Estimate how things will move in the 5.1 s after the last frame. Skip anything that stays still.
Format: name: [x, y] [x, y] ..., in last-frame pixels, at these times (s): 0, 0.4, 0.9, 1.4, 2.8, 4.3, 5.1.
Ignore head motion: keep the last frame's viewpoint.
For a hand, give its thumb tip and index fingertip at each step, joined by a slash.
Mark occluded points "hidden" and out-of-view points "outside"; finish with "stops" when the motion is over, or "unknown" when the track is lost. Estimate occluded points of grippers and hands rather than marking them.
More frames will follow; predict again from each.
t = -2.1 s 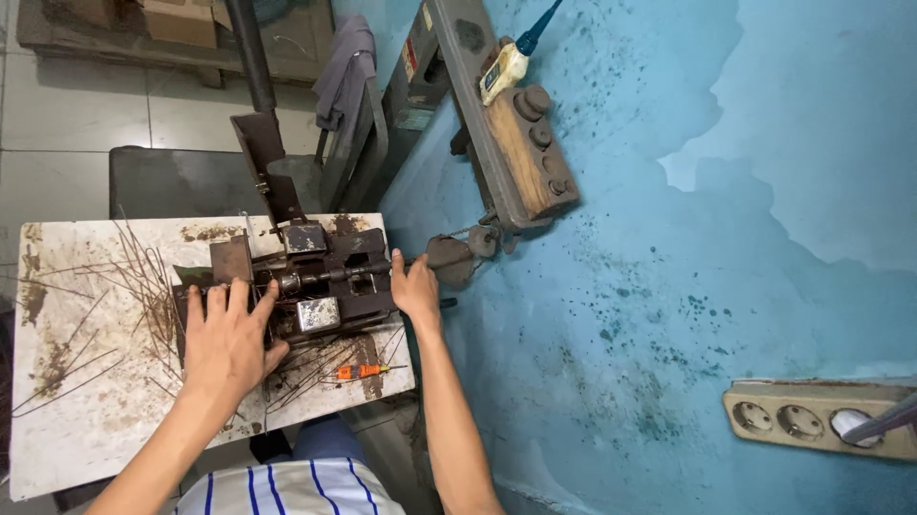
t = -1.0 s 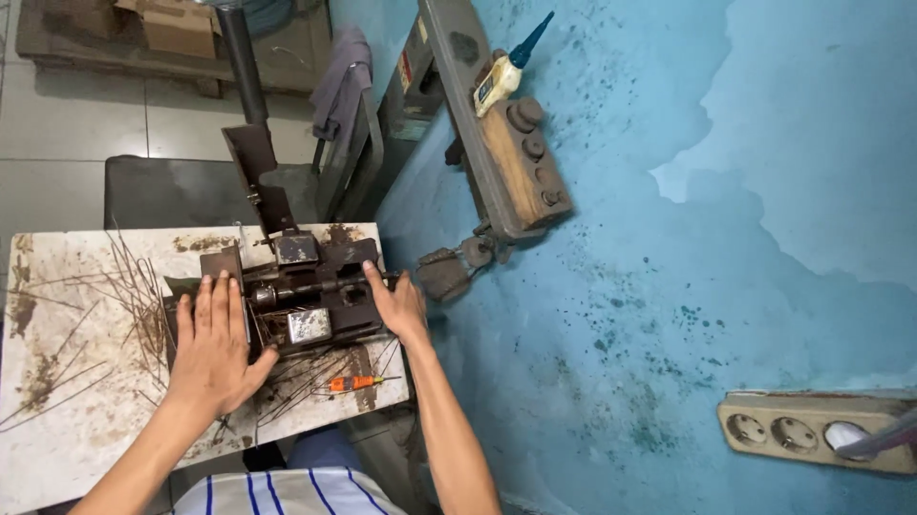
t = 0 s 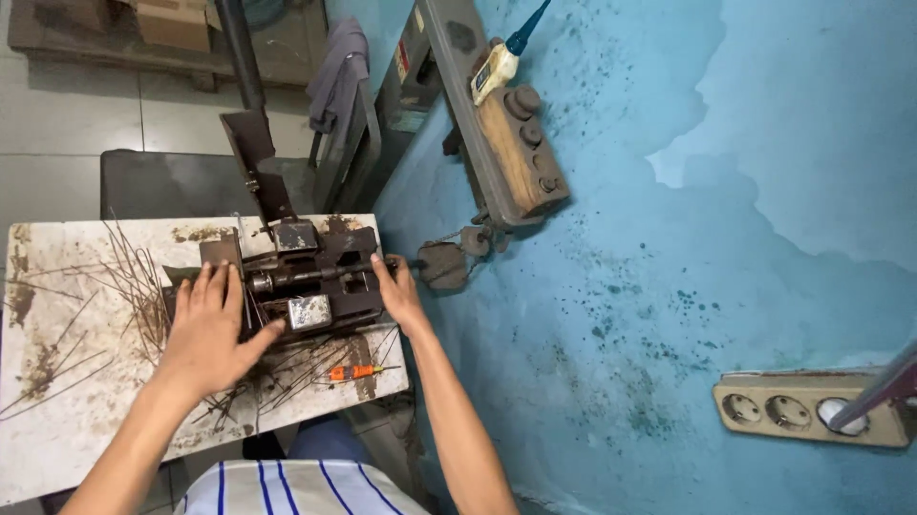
hinged metal clamp lever with black handle: [254, 113] [254, 113] [280, 173] [312, 292] [308, 287] stops
left hand: [284, 320]/[237, 267] [198, 134]/[229, 165] [255, 198]/[252, 188] [289, 339]/[285, 227] [340, 344]/[289, 291] stops
right hand: [376, 257]/[381, 259] [377, 257]/[401, 267] [380, 262]/[401, 273] [380, 263]/[401, 268] [445, 343]/[433, 328] [438, 201]/[440, 191] [471, 282]/[459, 281]

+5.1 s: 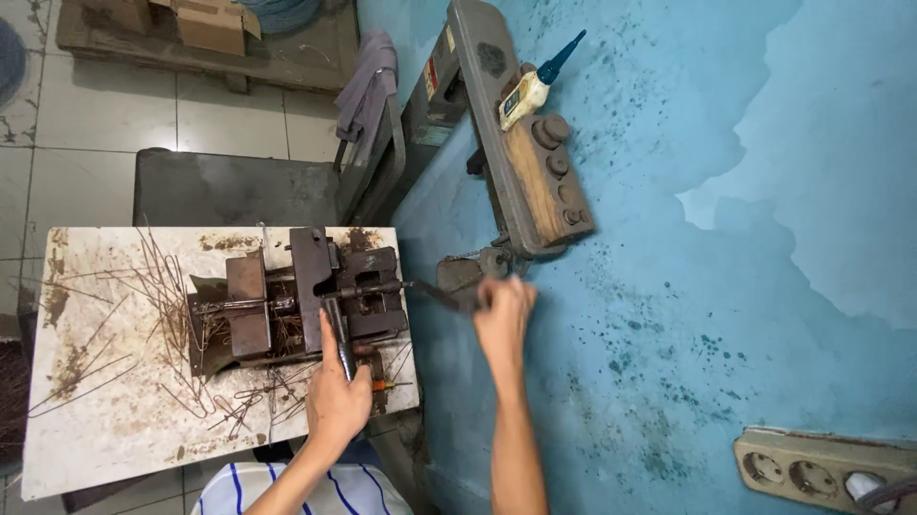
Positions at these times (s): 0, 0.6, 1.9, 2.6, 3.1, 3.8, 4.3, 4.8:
hinged metal clamp lever with black handle: [331, 305] [332, 302] [331, 306] [328, 301] [334, 307] [333, 303] [299, 158] [291, 138]
left hand: [360, 368]/[313, 312] [361, 364]/[314, 307] [358, 371]/[313, 313] [362, 364]/[318, 305] [347, 357]/[327, 313] [304, 345]/[310, 290] [275, 183]/[282, 190] [285, 237]/[262, 211]
right hand: [491, 308]/[479, 307] [403, 337]/[413, 317] [478, 344]/[470, 329] [421, 340]/[415, 322] [403, 355]/[414, 339] [400, 353]/[412, 335] [395, 347]/[410, 326] [405, 303]/[417, 287]

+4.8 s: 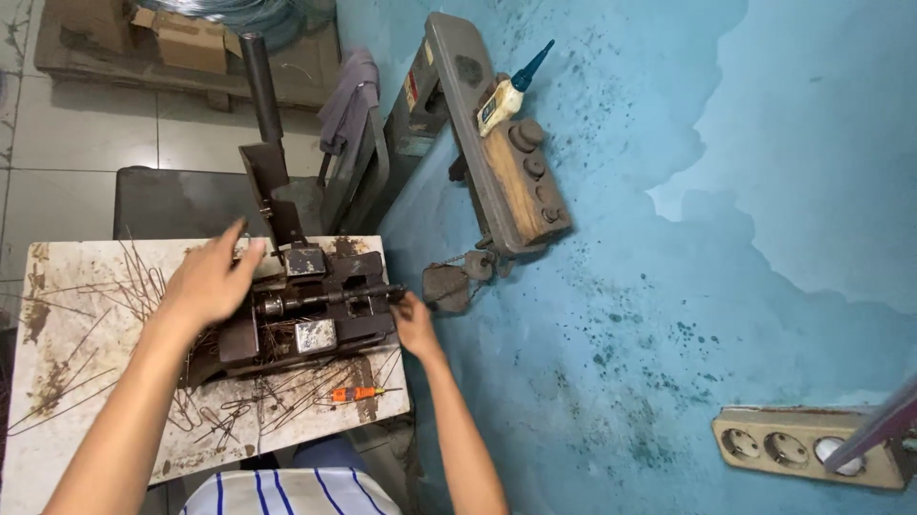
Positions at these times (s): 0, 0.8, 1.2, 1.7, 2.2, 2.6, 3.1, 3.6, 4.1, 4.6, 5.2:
metal hand crank with shaft: [400, 289] [420, 282] stops
thin looped wire piece: hidden hidden hidden hidden [155, 355] [117, 323] [123, 278] [251, 298] [244, 305] [254, 305] [257, 305]
left hand: [267, 240]/[244, 216] [284, 327]/[242, 243] [130, 317]/[106, 300] [179, 366]/[160, 342] [157, 348]/[135, 341] [118, 333]/[105, 306] [130, 291]/[110, 252] [232, 306]/[221, 293] [224, 313]/[222, 298] [242, 336]/[244, 311] [241, 345]/[250, 305]
right hand: [391, 308]/[403, 292] [415, 290]/[417, 283] [413, 289]/[415, 285] [412, 288]/[420, 276] [412, 288]/[423, 273] [413, 290]/[428, 275] [415, 288]/[434, 268] [305, 306]/[278, 277] [330, 303]/[266, 294] [329, 312]/[278, 293] [319, 311]/[271, 302]

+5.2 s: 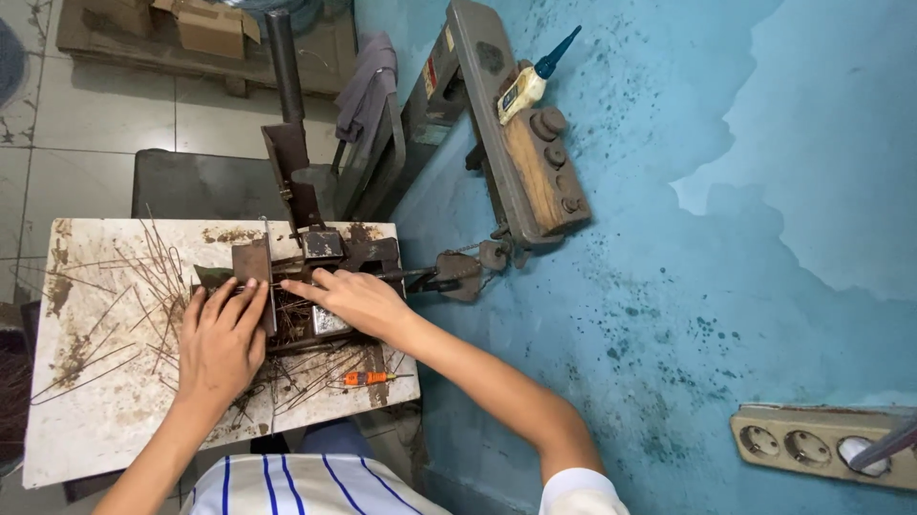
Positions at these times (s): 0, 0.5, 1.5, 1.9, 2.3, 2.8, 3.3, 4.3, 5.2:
metal hand crank with shaft: [434, 270] [434, 270] [434, 270] [434, 270] [434, 268] [429, 268] [428, 270] [429, 271] [413, 270]
left hand: [257, 323]/[266, 284] [261, 328]/[270, 286] [295, 333]/[264, 280] [286, 351]/[267, 289] [284, 351]/[269, 288] [288, 350]/[283, 282] [292, 354]/[281, 290] [296, 354]/[282, 293] [296, 337]/[264, 277]
right hand: [334, 291]/[288, 280] [326, 300]/[292, 287] [303, 340]/[288, 343] [363, 336]/[345, 335] [429, 282]/[435, 269] [412, 283]/[422, 273] [420, 272]/[423, 274] [419, 282]/[420, 281] [407, 264]/[408, 264]

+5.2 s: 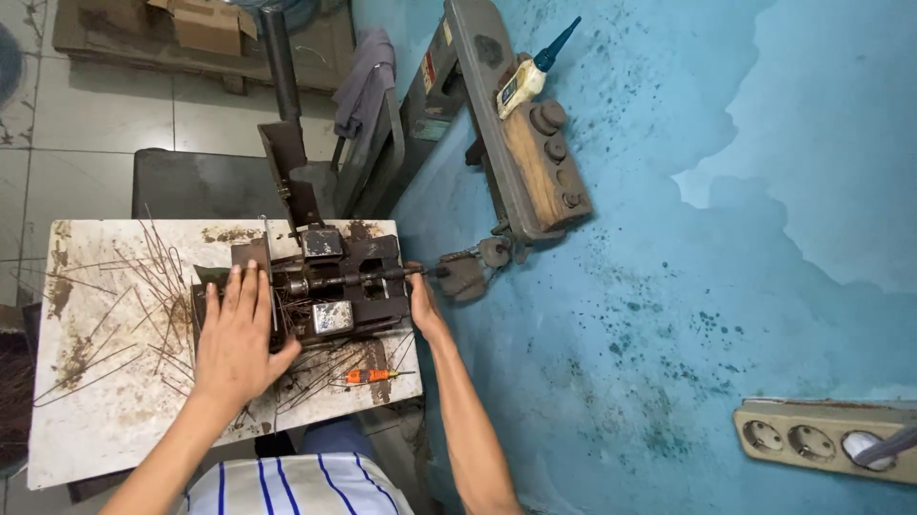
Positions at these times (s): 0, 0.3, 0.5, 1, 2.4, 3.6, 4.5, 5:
hinged metal clamp lever with black handle: [288, 123] [288, 123] [288, 123] [288, 123] [297, 135] [337, 297] [336, 290] [338, 286]
left hand: [299, 337]/[266, 277] [299, 337]/[266, 277] [300, 335]/[267, 276] [301, 341]/[265, 277] [276, 139]/[272, 156] [388, 362]/[319, 308] [367, 363]/[320, 304] [366, 360]/[325, 297]
right hand: [409, 264]/[410, 264] [411, 263]/[415, 273] [414, 255]/[414, 262] [423, 251]/[403, 256] [393, 267]/[418, 277] [413, 310]/[410, 287] [462, 213]/[465, 199] [407, 326]/[418, 289]

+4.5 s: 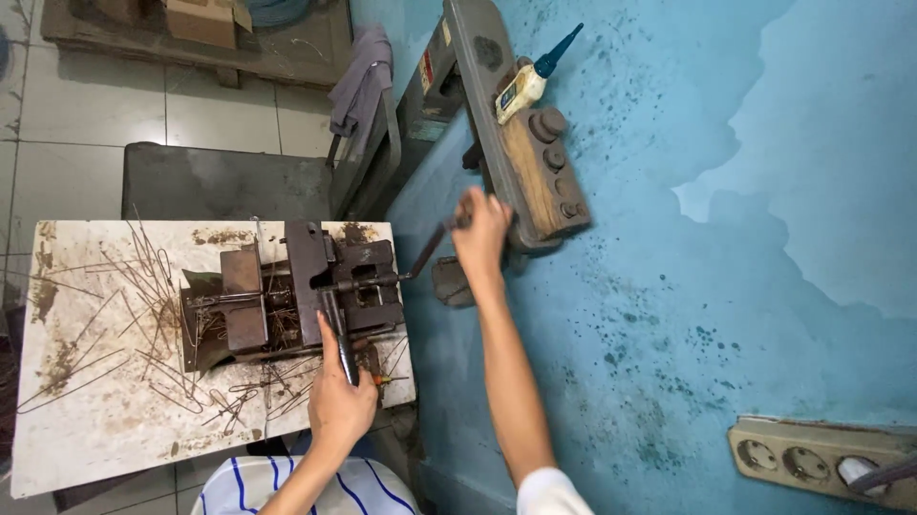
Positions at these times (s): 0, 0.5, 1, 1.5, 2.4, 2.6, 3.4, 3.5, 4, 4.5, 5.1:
right hand: [457, 219]/[460, 205] [400, 329]/[412, 291] [475, 348]/[467, 348] [414, 220]/[420, 185] [398, 268]/[396, 255] [417, 333]/[419, 333] [410, 212]/[406, 219] [402, 233]/[402, 238] [457, 372]/[447, 366] [423, 193]/[419, 188] [463, 366]/[447, 353]

